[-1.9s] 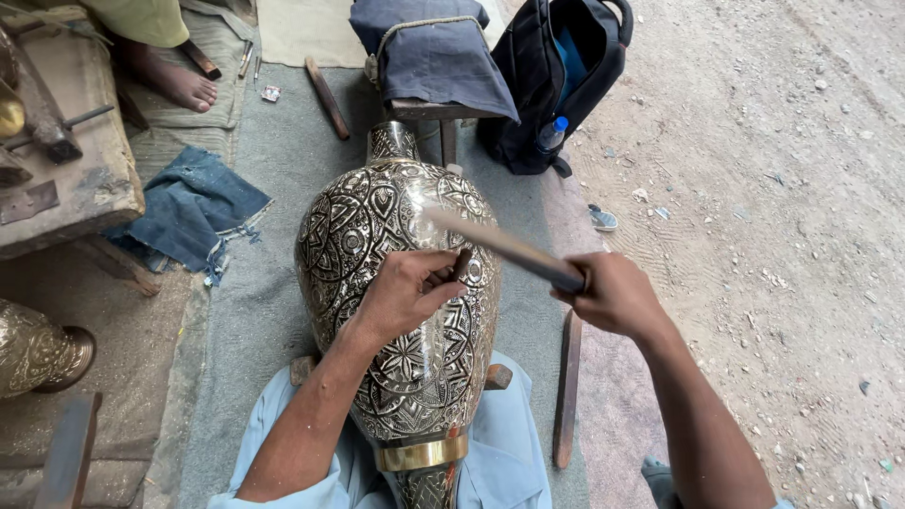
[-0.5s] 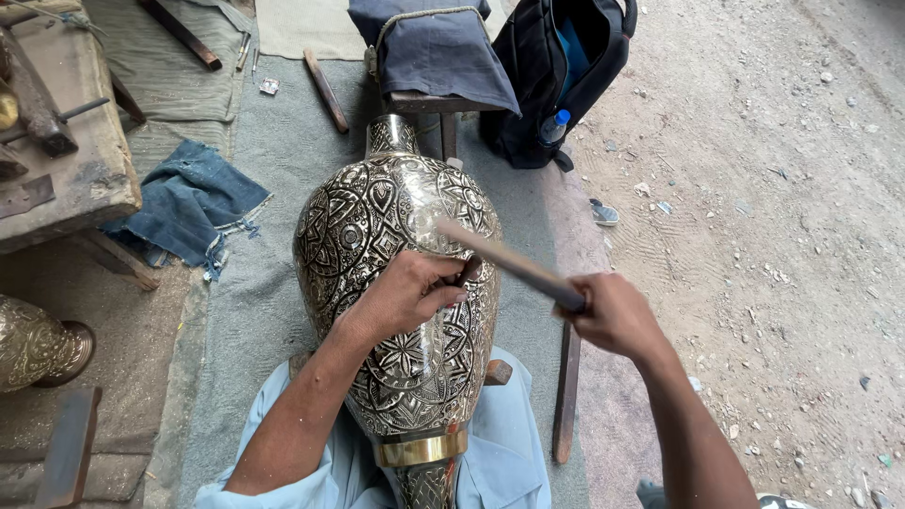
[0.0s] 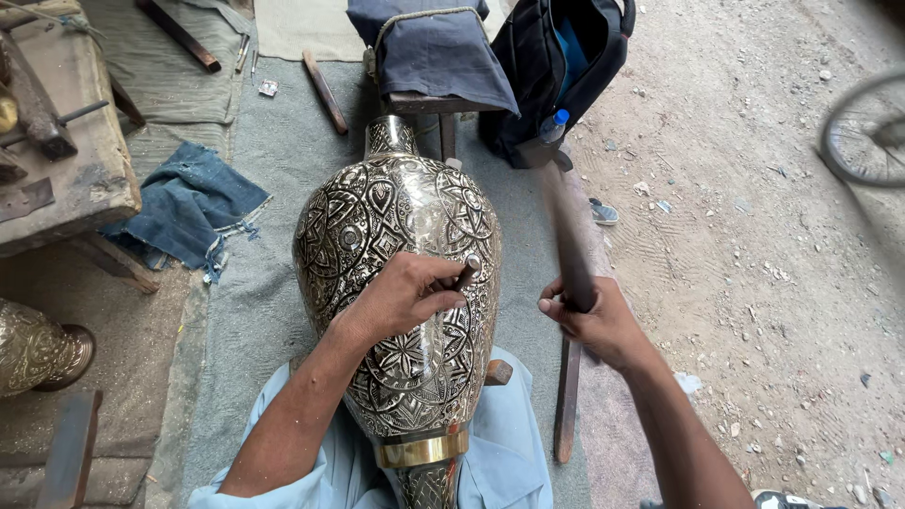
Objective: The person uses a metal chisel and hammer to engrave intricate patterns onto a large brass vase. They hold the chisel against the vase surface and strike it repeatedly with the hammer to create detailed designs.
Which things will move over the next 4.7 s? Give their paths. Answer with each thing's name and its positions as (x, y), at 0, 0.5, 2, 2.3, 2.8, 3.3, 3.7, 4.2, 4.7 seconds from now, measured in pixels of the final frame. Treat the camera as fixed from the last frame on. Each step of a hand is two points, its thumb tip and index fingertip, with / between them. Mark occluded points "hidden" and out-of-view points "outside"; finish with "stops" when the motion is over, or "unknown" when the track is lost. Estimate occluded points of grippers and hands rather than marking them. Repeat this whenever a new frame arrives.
small metal chisel: (467, 273) (473, 284) (489, 265) (488, 262) (488, 267) (486, 266) (480, 262) (471, 261) (473, 259)
long flat hammer stick: (568, 238) (525, 292) (559, 294) (537, 305) (593, 305) (534, 293) (532, 282) (579, 277) (531, 272)
left hand: (464, 300)/(469, 283) (462, 298)/(471, 287) (471, 286)/(486, 275) (469, 283)/(488, 267) (470, 286)/(485, 274) (467, 285)/(489, 270) (465, 282)/(482, 269) (461, 283)/(477, 267) (459, 280)/(475, 264)
right hand: (541, 310)/(547, 308) (548, 333)/(556, 333) (530, 355)/(533, 354) (534, 360)/(539, 361) (537, 359)/(541, 356) (538, 356)/(542, 353) (542, 343)/(545, 342) (535, 342)/(537, 340) (543, 339)/(549, 340)

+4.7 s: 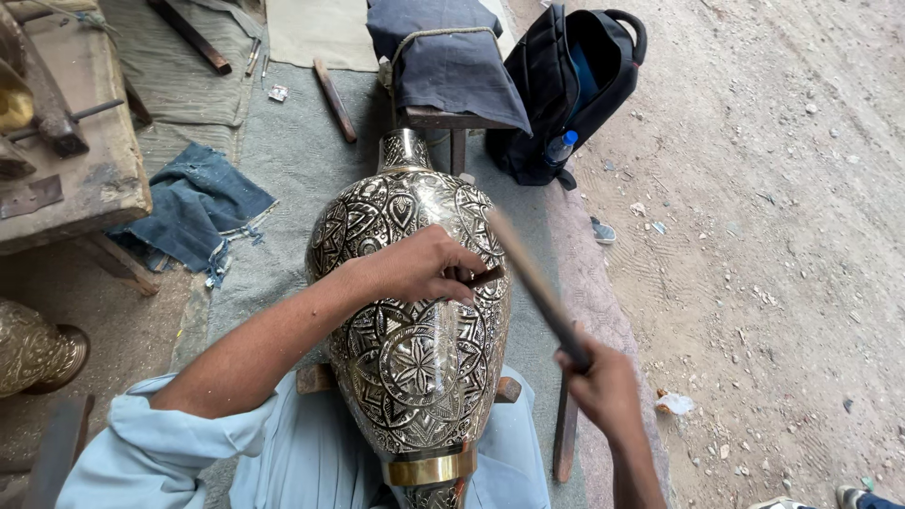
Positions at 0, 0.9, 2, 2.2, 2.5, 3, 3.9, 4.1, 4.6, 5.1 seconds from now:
small metal chisel: (486, 277) (472, 275) (469, 267) (461, 274) (457, 280) (453, 274) (437, 279) (357, 231) (414, 234) (420, 233)
long flat hammer stick: (539, 290) (595, 272) (524, 267) (535, 260) (558, 248) (540, 253) (543, 300) (553, 260) (514, 244) (512, 205)
left hand: (472, 299)/(488, 282) (464, 297)/(476, 283) (454, 299)/(459, 284) (453, 297)/(467, 281) (452, 302)/(463, 287) (447, 300)/(458, 284) (433, 299)/(440, 281) (381, 243)/(374, 231) (420, 257)/(426, 231) (427, 255)/(431, 233)
right hand: (550, 358)/(555, 359) (549, 338)/(553, 338) (550, 328)/(549, 327) (550, 315)/(553, 316) (547, 322)/(550, 318) (554, 322)/(553, 320) (577, 334)/(576, 328) (557, 326)/(563, 326) (578, 293)/(575, 290) (557, 276)/(556, 271)

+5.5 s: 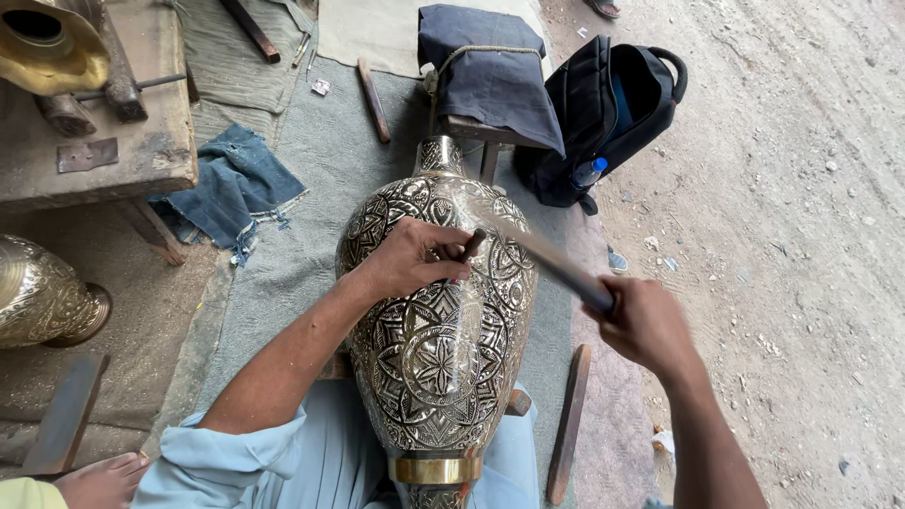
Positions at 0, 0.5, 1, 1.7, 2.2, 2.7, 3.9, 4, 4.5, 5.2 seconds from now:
small metal chisel: (471, 246) (460, 238) (473, 251) (471, 252) (474, 259) (469, 259) (464, 269) (463, 269) (461, 277) (423, 247)
long flat hammer stick: (554, 264) (592, 226) (698, 190) (583, 209) (540, 259) (624, 224) (558, 294) (565, 265) (569, 302) (511, 255)
left hand: (466, 270)/(477, 250) (467, 267)/(467, 256) (470, 272)/(484, 250) (469, 276)/(475, 261) (468, 283)/(478, 260) (466, 282)/(476, 266) (459, 291)/(473, 277) (458, 293)/(472, 279) (453, 302)/(469, 283) (443, 260)/(437, 252)
right hand: (585, 306)/(584, 296) (585, 308)/(587, 302) (600, 285)/(601, 281) (569, 307)/(572, 306) (585, 314)/(583, 307) (580, 326)/(581, 326) (585, 338)/(582, 332) (581, 334)/(579, 329) (593, 357)/(588, 346) (578, 295)/(576, 295)

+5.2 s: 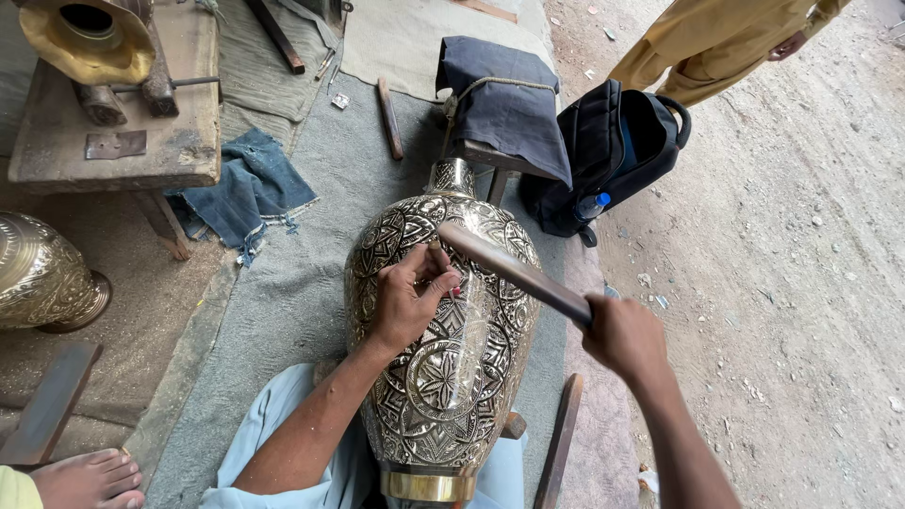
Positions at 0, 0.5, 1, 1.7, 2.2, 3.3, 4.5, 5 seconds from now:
small metal chisel: (438, 259) (440, 263) (447, 269) (442, 263) (448, 270) (450, 274) (412, 264) (427, 274)
long flat hammer stick: (518, 274) (470, 216) (486, 252) (514, 244) (500, 218) (510, 261) (549, 259) (526, 198)
left hand: (457, 272)/(451, 264) (456, 274)/(449, 276) (459, 278)/(457, 275) (456, 279)/(452, 276) (460, 284)/(456, 277) (463, 289)/(460, 283) (430, 270)/(429, 269) (448, 279)/(444, 279)
right hand: (580, 318)/(578, 318) (592, 272)/(587, 274) (589, 270)/(582, 266) (604, 272)/(597, 276) (582, 274)/(572, 261) (612, 284)/(600, 285) (563, 326)/(579, 319) (579, 263)/(590, 265)

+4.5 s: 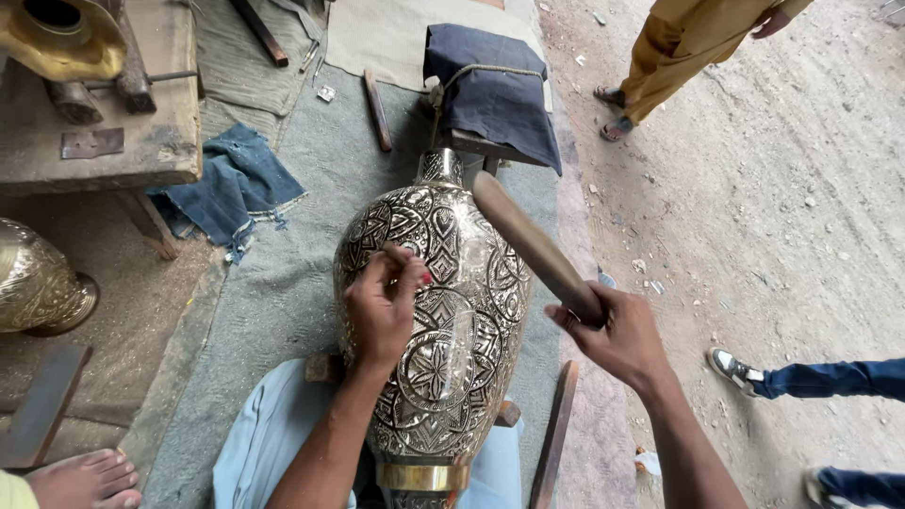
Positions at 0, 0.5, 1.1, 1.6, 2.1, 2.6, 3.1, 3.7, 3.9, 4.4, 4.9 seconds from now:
small metal chisel: (400, 259) (417, 268) (419, 277) (419, 267) (425, 283) (430, 265) (434, 264) (442, 272) (445, 270) (448, 267) (457, 267)
long flat hammer stick: (539, 250) (514, 188) (525, 259) (434, 232) (540, 265) (456, 237) (560, 259) (569, 267) (568, 268) (489, 238) (568, 261)
left hand: (418, 264)/(418, 263) (437, 272)/(433, 273) (438, 277)/(433, 272) (441, 278)/(436, 276) (447, 277)/(440, 274) (449, 276)/(445, 271) (451, 276)/(446, 269) (455, 276)/(449, 274) (456, 276)/(452, 271) (465, 278)/(458, 276) (467, 277)/(462, 269)
right hand: (554, 317)/(571, 310) (568, 253)/(580, 254) (560, 259)/(551, 264) (560, 259)/(549, 262) (572, 265)/(560, 266) (576, 266)/(571, 272) (599, 261)/(586, 268) (607, 270)/(597, 279) (610, 272)/(600, 280) (577, 275)/(561, 268) (594, 282)/(585, 279)

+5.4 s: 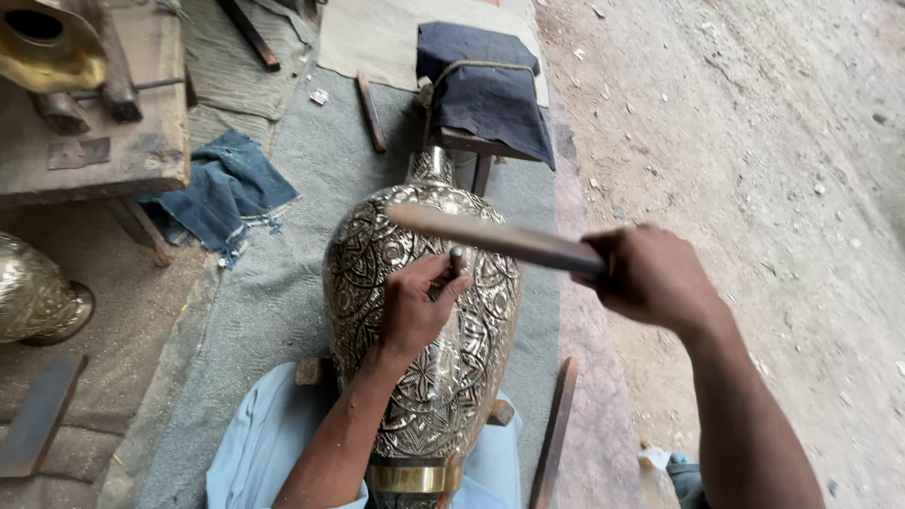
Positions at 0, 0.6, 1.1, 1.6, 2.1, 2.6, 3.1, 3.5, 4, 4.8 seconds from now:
large engraved brass vase: (421, 317) (421, 317) (421, 317) (421, 317) (421, 317) (445, 416) (455, 457) (438, 476) (492, 452) (492, 452)
small metal chisel: (455, 263) (457, 267) (273, 296) (298, 346) (278, 332) hidden hidden hidden hidden (383, 389)
long flat hammer stick: (509, 242) (559, 265) (599, 387) hidden hidden hidden hidden hidden hidden outside
left hand: (467, 278)/(463, 269) (468, 279)/(465, 272) (287, 298)/(288, 283) (318, 348)/(313, 331) (309, 316)/(303, 315) (320, 351)/(344, 354) (313, 361)/(337, 367) (311, 362)/(338, 372) (269, 446)/(239, 417) (391, 398)/(388, 387)
right hand: (581, 276)/(577, 268) (598, 282)/(585, 272) (555, 425)/(568, 424) (512, 455)/(520, 454) (561, 380)/(544, 372) (543, 360)/(511, 343) (569, 380)/(527, 360) (568, 357)/(515, 336) outside/(530, 491) outside

